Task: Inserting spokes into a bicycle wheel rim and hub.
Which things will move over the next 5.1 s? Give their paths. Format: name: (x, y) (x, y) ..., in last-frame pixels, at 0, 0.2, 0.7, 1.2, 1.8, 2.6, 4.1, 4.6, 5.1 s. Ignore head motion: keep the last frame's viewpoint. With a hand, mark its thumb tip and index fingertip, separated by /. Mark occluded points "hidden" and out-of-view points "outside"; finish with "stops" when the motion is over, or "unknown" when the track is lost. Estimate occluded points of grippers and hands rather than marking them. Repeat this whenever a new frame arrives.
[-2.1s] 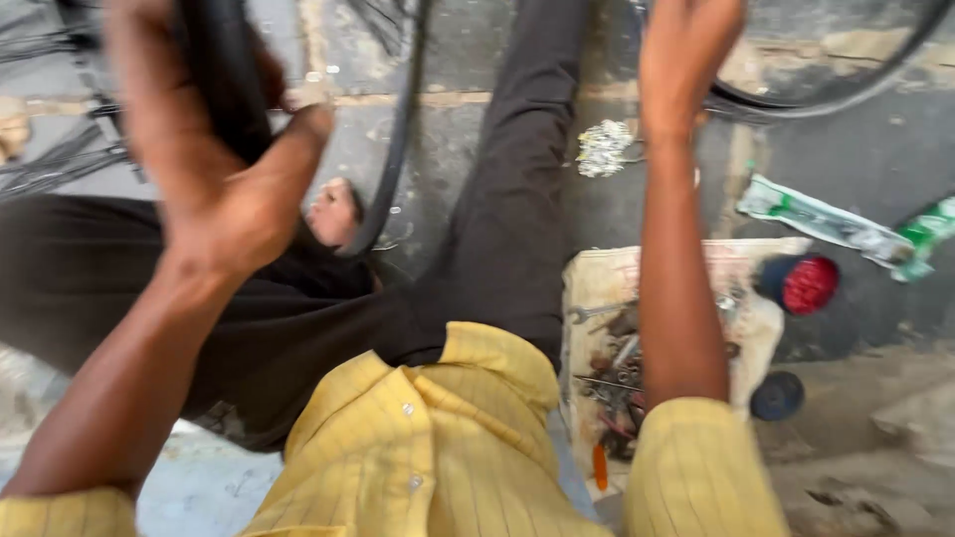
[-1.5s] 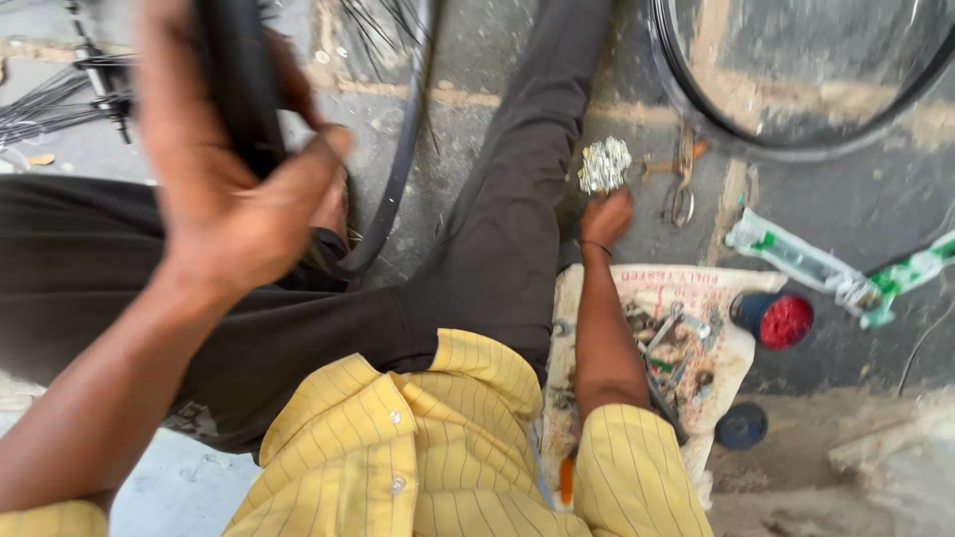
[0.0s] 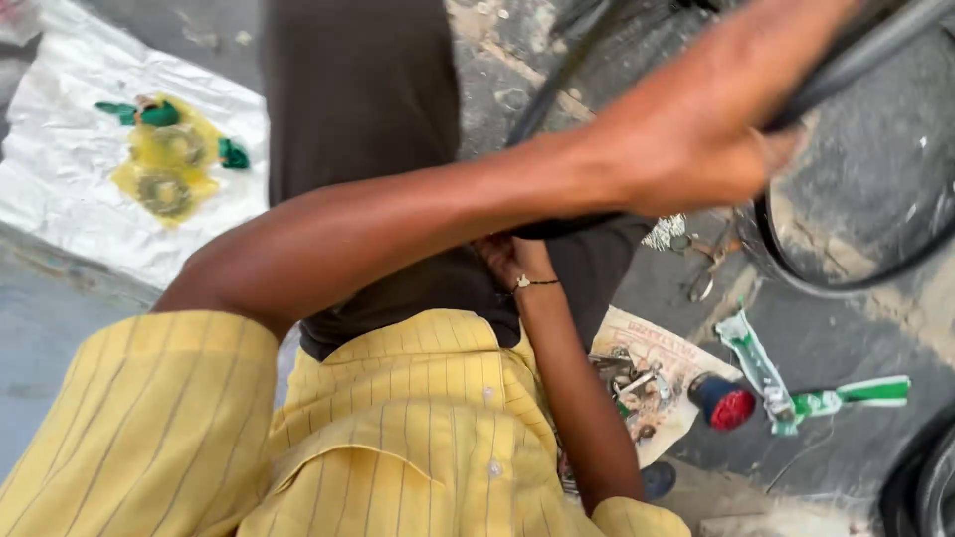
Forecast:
black bicycle wheel with hub and loose spokes: (716, 75) (709, 85) (767, 76) (764, 43) (755, 39) (795, 141) (791, 139) (767, 142) (823, 162)
small silver spoke nipple: hidden hidden hidden (897, 111) (849, 108) hidden hidden hidden hidden
left hand: (765, 135)/outside (764, 144)/outside (781, 192)/(928, 35) (778, 197)/(882, 76) (765, 191)/(908, 54) (719, 158)/(755, 99) (750, 141)/(784, 47) (733, 158)/(779, 73) (806, 124)/(833, 29)
right hand: (503, 199)/(493, 201) (575, 233)/(577, 212) outside (894, 102)/outside (850, 118)/(890, 110) (710, 190)/(713, 125) (716, 145)/(701, 83) (713, 123)/(678, 91) (664, 146)/(686, 135)

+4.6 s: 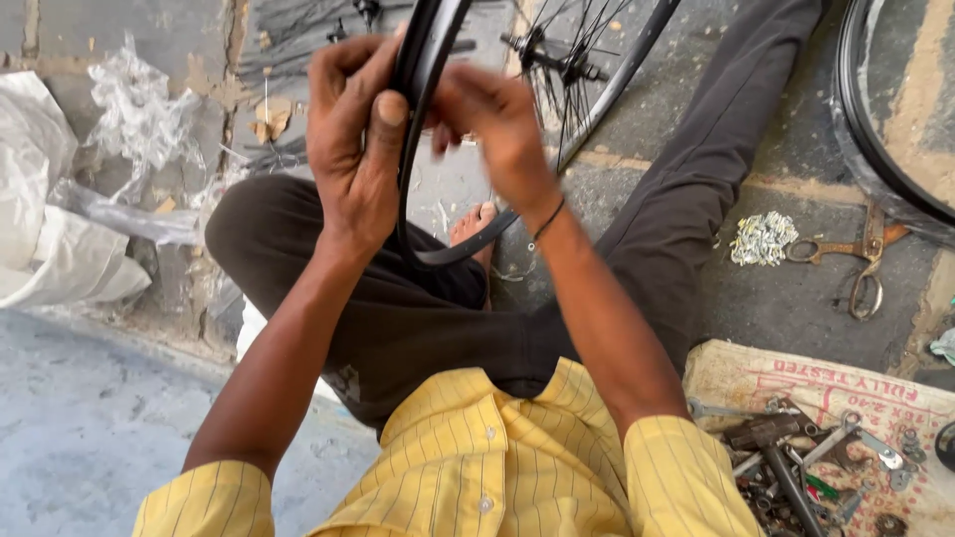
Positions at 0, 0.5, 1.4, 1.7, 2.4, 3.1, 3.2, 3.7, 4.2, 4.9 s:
black bicycle wheel with hub and loose spokes: (500, 75) (493, 70) (518, 64) (511, 73) (437, 96) (430, 37) (427, 15) (391, 7) (361, 3) (374, 2)
small silver spoke nipple: hidden hidden hidden hidden hidden hidden hidden (413, 22) (378, 37) (364, 44)
left hand: (390, 121)/(396, 50) (375, 79)/(374, 13) (538, 148)/(470, 54) (526, 144)/(459, 57) (473, 164)/(403, 122) (482, 148)/(411, 44) (482, 140)/(439, 56) (472, 113)/(420, 71) (453, 94)/(395, 41) (456, 88)/(410, 38)
right hand: (457, 90)/(420, 88) (529, 112)/(545, 92) (566, 60)/(576, 75) (574, 84)/(582, 89) (757, 184)/(769, 178) (762, 246)/(777, 253) (764, 230)/(781, 237) (419, 4)/outside (376, 28)/outside (352, 36)/outside

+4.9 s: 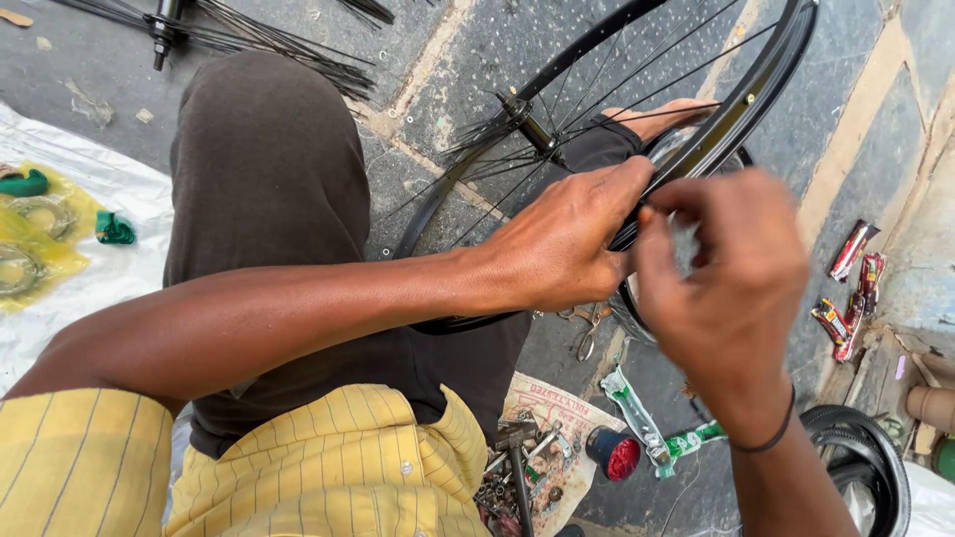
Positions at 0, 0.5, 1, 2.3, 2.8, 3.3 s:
black bicycle wheel with hub and loose spokes: (597, 142) (596, 151) (621, 157) (666, 206) (656, 205) (647, 194)
small silver spoke nipple: (646, 215) (642, 214) hidden (630, 211) (612, 202) (596, 193)
left hand: (631, 252)/(627, 202) (638, 241)/(631, 204) (655, 262)/(654, 216) (623, 206)/(641, 186) (614, 207)/(638, 190) (652, 226)/(661, 150)
right hand: (656, 214)/(678, 193) (651, 219)/(661, 210) (679, 211)/(691, 207) (615, 222)/(569, 236) (603, 213)/(560, 231) (598, 205)/(563, 194)

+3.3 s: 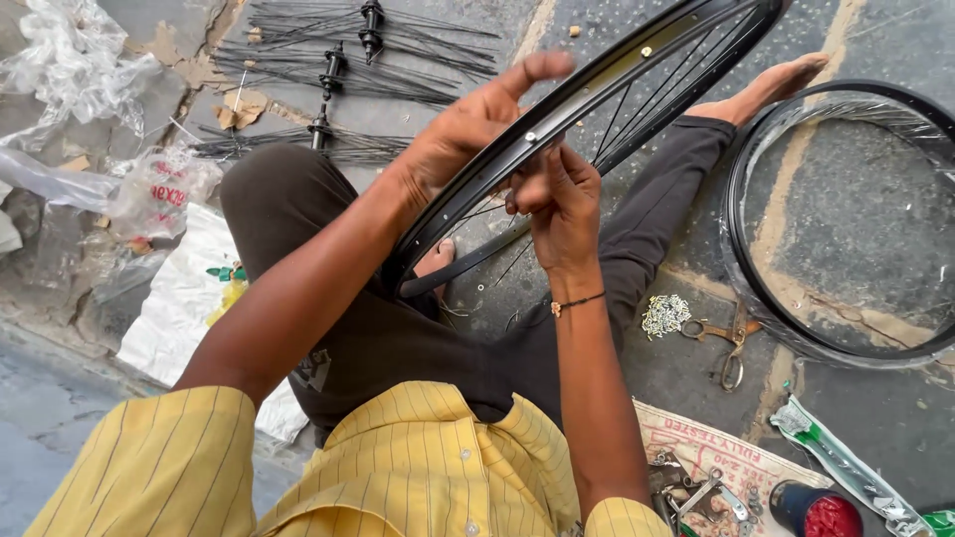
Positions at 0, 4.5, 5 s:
black bicycle wheel with hub and loose spokes: (582, 119) hidden (540, 144)
left hand: (543, 137)/(568, 74) (504, 52)/(514, 88) (576, 84)/(561, 76)

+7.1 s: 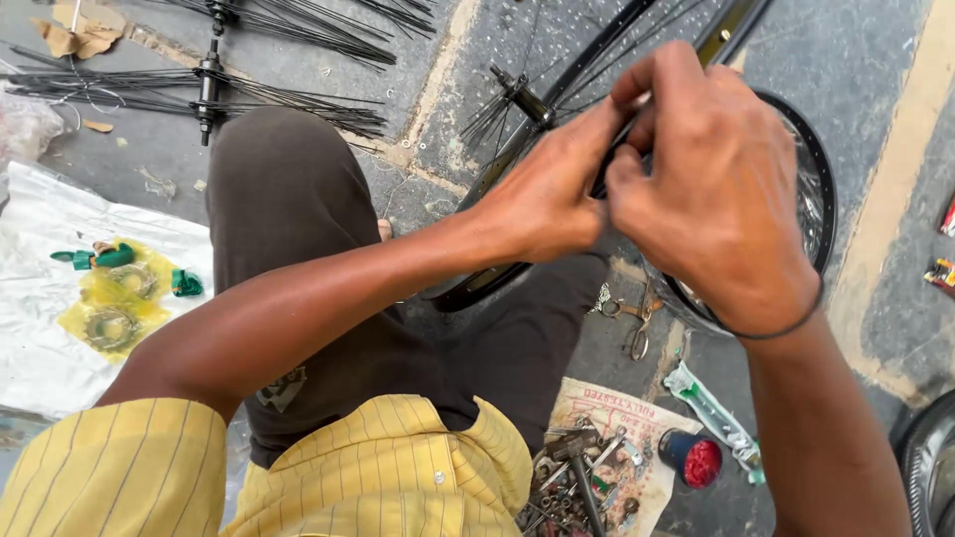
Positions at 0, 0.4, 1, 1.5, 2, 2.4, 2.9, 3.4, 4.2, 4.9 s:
black bicycle wheel with hub and loose spokes: (575, 112) (603, 126) (588, 142) (506, 190) (639, 163) (634, 159) (637, 171) (652, 167) (662, 173) (663, 173)
small silver spoke nipple: hidden hidden hidden hidden hidden hidden hidden (574, 145) (603, 167) (598, 161)
left hand: (609, 197)/(651, 100) (624, 127)/(608, 142) (573, 115)/(546, 154) (539, 222)/(516, 227) (579, 198)/(561, 206) (601, 147)/(576, 123) (575, 117)/(553, 147) (586, 115)/(559, 155) (604, 152)/(607, 135) (579, 157)/(614, 145)
right hand: (631, 149)/(642, 93) (610, 130)/(578, 146) (555, 147)/(525, 145) (526, 214)/(530, 210) (623, 198)/(614, 199) (587, 176)/(563, 190) (594, 166)/(572, 181) (598, 170)/(576, 185) (594, 178)/(568, 189) (608, 175)/(579, 185)

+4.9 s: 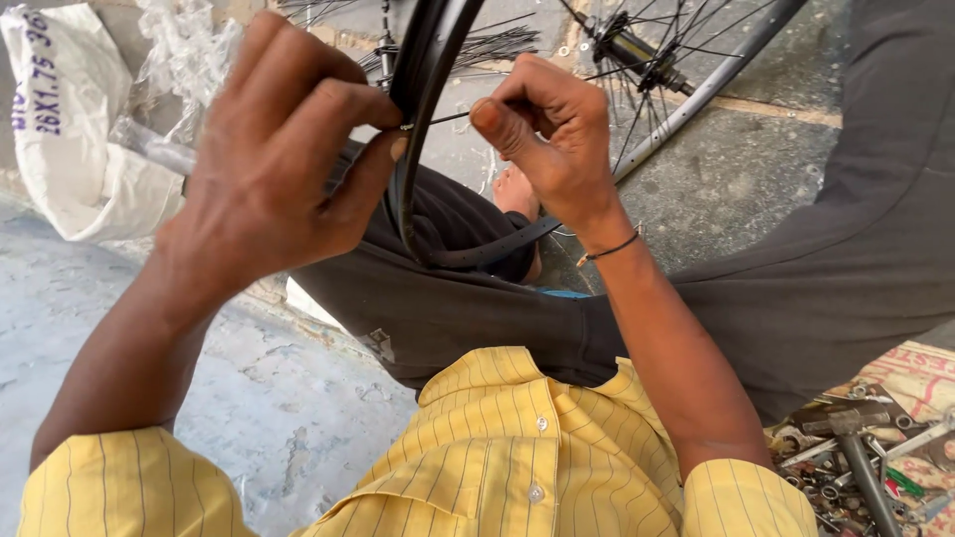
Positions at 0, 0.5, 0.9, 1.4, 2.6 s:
black bicycle wheel with hub and loose spokes: (582, 67) (555, 65) (556, 52) (564, 47) (545, 39)
small silver spoke nipple: (406, 127) (416, 132) (425, 137) (436, 143) (493, 125)
left hand: (393, 131)/(392, 105) (417, 135)/(409, 72) (397, 138)/(420, 60) (413, 111)/(455, 56) (456, 114)/(503, 49)
right hand: (486, 118)/(498, 135) (441, 132)/(416, 97) (466, 129)/(440, 93) (508, 109)/(507, 128) (552, 77)/(521, 66)

